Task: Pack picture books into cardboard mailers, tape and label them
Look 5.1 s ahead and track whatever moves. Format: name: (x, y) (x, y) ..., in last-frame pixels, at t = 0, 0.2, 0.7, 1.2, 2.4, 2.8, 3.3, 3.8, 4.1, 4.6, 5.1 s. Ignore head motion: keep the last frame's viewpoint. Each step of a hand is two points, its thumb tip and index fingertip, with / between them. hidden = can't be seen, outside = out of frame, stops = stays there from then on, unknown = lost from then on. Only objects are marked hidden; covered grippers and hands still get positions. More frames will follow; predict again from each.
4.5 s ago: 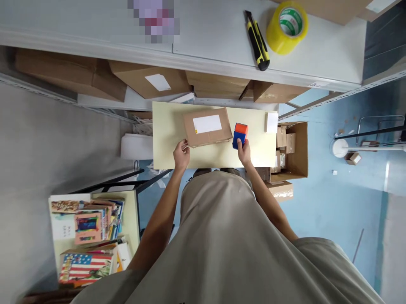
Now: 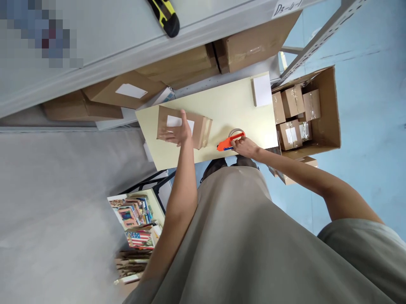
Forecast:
brown cardboard mailer: (184, 128) (185, 127) (182, 126) (183, 129) (181, 134) (183, 133) (183, 137) (184, 140) (184, 139) (175, 139) (172, 144)
orange and blue tape dispenser: (230, 142) (231, 142) (221, 146) (238, 138) (202, 145) (232, 132) (213, 142) (233, 123) (221, 123) (213, 126) (197, 116)
left hand: (186, 115)/(174, 116) (188, 110)/(175, 120) (189, 116)/(164, 122) (194, 125)/(166, 123) (199, 125)/(176, 110) (198, 128)/(175, 112) (203, 144)/(200, 127) (208, 145)/(207, 137) (208, 144)/(208, 137) (202, 147)/(206, 134) (200, 147)/(201, 132)
right hand: (234, 147)/(232, 141) (236, 147)/(231, 142) (228, 149)/(222, 145) (242, 143)/(238, 138) (207, 158)/(201, 155) (234, 137)/(234, 130) (219, 143)/(215, 142) (237, 128)/(234, 122) (224, 126)/(222, 124) (217, 130)/(219, 129) (195, 119)/(205, 118)

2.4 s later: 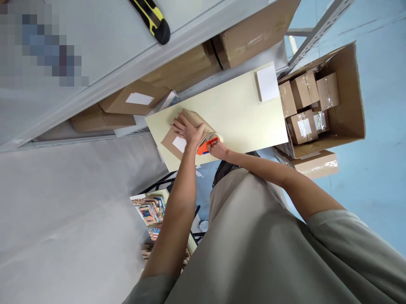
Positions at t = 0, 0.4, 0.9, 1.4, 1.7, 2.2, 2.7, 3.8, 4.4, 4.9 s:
brown cardboard mailer: (187, 137) (188, 136) (188, 140) (190, 142) (189, 142) (180, 142) (178, 147) (152, 167) (177, 145) (188, 141)
orange and blue tape dispenser: (208, 145) (238, 130) (218, 141) (238, 121) (225, 122) (217, 126) (199, 118) (86, 26) (89, 24) (89, 24)
left hand: (203, 126)/(180, 113) (203, 129)/(180, 115) (208, 144)/(204, 127) (213, 146)/(212, 137) (213, 144)/(213, 137) (207, 148)/(210, 134) (205, 148)/(206, 134) (120, 114)/(125, 108) (191, 145)/(192, 134) (205, 150)/(201, 139)
right hand: (214, 158)/(208, 156) (240, 135)/(239, 128) (224, 143)/(220, 141) (242, 126)/(239, 119) (228, 125)/(227, 123) (221, 130)/(224, 129) (198, 122)/(208, 119) (110, 46)/(93, 12) (199, 125)/(195, 114) (219, 149)/(215, 141)

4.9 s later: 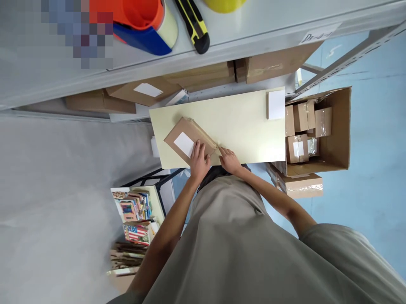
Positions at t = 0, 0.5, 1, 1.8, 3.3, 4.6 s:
brown cardboard mailer: (192, 143) (190, 144) (202, 141) (219, 137) (224, 131) (224, 131)
left hand: (207, 155)/(205, 143) (196, 137)/(191, 126) (185, 122)/(184, 124) (209, 138)/(208, 138) (213, 131)/(214, 124) (268, 113)/(272, 106)
right hand: (221, 156)/(217, 147) (220, 147)/(219, 145) (230, 141)/(226, 138) (234, 134)/(239, 142) (262, 106)/(263, 93) (289, 70)/(283, 74)

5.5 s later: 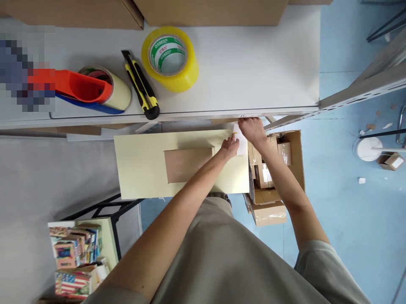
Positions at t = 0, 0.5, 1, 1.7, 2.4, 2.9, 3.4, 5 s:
white adhesive label: (240, 138) (241, 132) (255, 156) (111, 195) (70, 205) (63, 201) (46, 216) (117, 195)
left hand: (235, 151)/(238, 142) (237, 153)/(240, 137) (231, 154)/(231, 139) (92, 218)/(108, 214) (41, 239)/(59, 234) (29, 238)/(47, 234) (45, 226)/(59, 223) unknown
right hand: (243, 123)/(241, 122) (250, 122)/(247, 123) (249, 150)/(248, 150) (113, 185)/(143, 179) (76, 190)/(111, 182) (76, 185)/(108, 179) (41, 227)/(52, 224) (120, 204)/(128, 204)

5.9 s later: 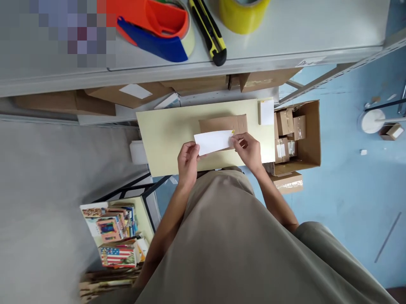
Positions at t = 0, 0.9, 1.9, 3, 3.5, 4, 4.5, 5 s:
white adhesive label: (214, 142) (224, 141) (224, 134) stops
left hand: (198, 144)/(197, 145) (213, 145)/(209, 147) (211, 134)/(209, 137) stops
right hand: (231, 138)/(231, 141) (237, 135)/(237, 139) (239, 132)/(237, 135) (239, 132)/(237, 134) (235, 144)/(232, 137) (235, 137)/(235, 128) (233, 139)/(231, 127) (229, 142)/(225, 124)

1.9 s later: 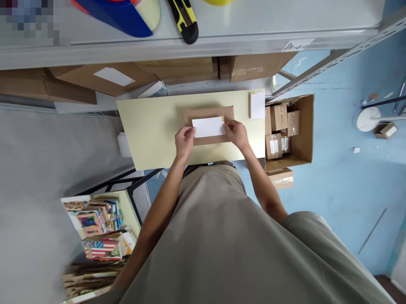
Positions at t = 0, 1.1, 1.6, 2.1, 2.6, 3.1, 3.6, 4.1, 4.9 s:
right hand: (225, 126)/(223, 128) (226, 126)/(224, 128) (221, 138)/(219, 131) (222, 131)/(222, 121) (219, 132)/(218, 120) (214, 136)/(211, 117) (208, 135)/(201, 121) (214, 141)/(206, 124) (223, 145)/(218, 126)

